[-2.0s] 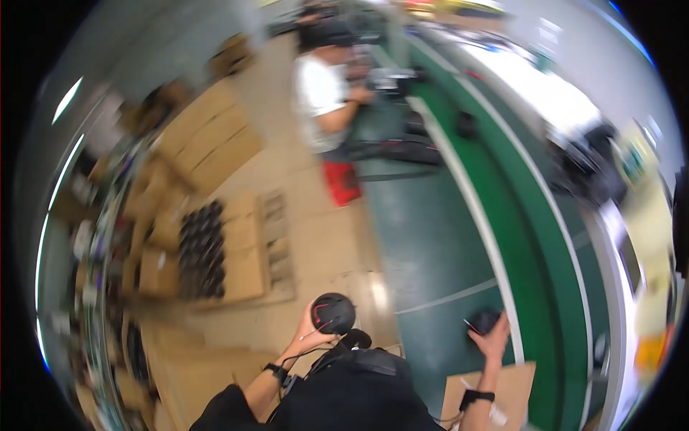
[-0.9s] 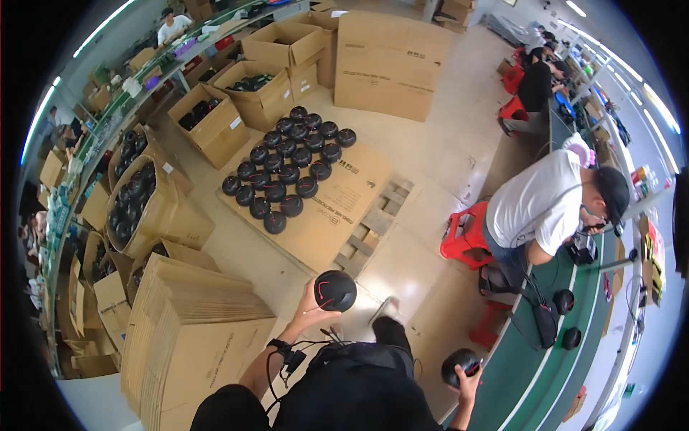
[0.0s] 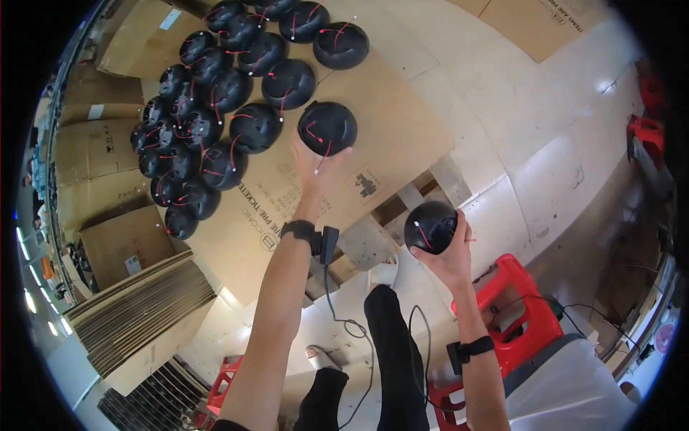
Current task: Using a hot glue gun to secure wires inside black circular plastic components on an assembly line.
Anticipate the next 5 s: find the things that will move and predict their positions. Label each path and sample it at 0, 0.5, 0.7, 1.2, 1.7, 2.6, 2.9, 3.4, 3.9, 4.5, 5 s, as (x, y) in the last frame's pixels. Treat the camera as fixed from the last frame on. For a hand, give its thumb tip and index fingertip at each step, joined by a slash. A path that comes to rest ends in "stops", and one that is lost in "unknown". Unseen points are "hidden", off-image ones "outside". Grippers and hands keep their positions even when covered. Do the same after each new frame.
black round plastic housing with red wires: (432, 227) (387, 102) (378, 90) (370, 92) (370, 92) hidden hidden hidden hidden hidden hidden
left hand: (346, 154)/(298, 127) (321, 257)/(314, 231) (342, 291)/(340, 273) (348, 171)/(340, 154) (315, 338)/(315, 330) (273, 416)/(277, 405) outside/(288, 424) outside outside outside outside
right hand: (415, 250)/(462, 210) (367, 121)/(396, 73) (367, 110)/(401, 67) (442, 308)/(441, 300) (409, 321)/(408, 305) outside outside outside outside outside outside

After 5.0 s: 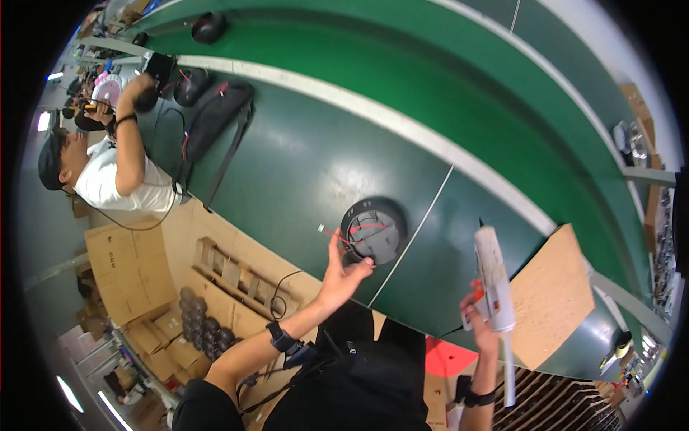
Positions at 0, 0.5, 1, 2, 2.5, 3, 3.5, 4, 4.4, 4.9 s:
white hot glue gun: (492, 278) (438, 294) (407, 289) (400, 286) (420, 324) (403, 312) (407, 315) (422, 303) (503, 301) (456, 321)
black round plastic housing with red wires: (374, 231) (390, 243) (398, 240) (388, 234) (388, 231) (389, 230) (383, 234) (384, 233) (438, 242) (466, 236)
black round plastic housing with red wires: (209, 28) (209, 28) (209, 28) (209, 28) (209, 28) (209, 28) (209, 28) (209, 28) (209, 28) (313, 46)
left hand: (367, 262)/(338, 230) (352, 255)/(354, 241) (401, 218)/(409, 211) (357, 254)/(366, 245) (363, 261)/(372, 251) (375, 247)/(382, 239) (346, 282)/(342, 272) (339, 255)/(351, 224) (406, 270)/(410, 234) (326, 53)/(276, 46)
right hand: (468, 309)/(477, 284) (427, 328)/(431, 316) (404, 331)/(410, 315) (399, 329)/(410, 317) (419, 354)/(424, 339) (412, 344)/(415, 327) (413, 349)/(419, 332) (422, 339)/(424, 320) (484, 352)/(493, 337) (477, 373)/(475, 352)

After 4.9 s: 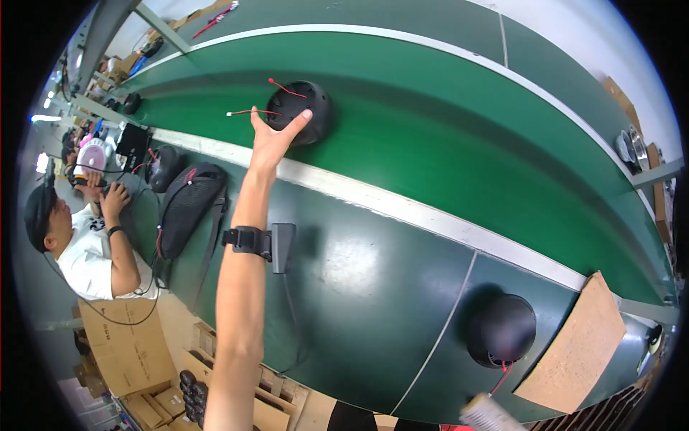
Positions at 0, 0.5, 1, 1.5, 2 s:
white hot glue gun: (493, 417) (475, 423) outside outside outside
black round plastic housing with red wires: (298, 113) (319, 128) (378, 371) (407, 381) (404, 391)
left hand: (313, 122)/(256, 115) (324, 142)/(284, 120) (389, 410)/(333, 355) (363, 401)/(375, 384) (444, 377)/(445, 371)

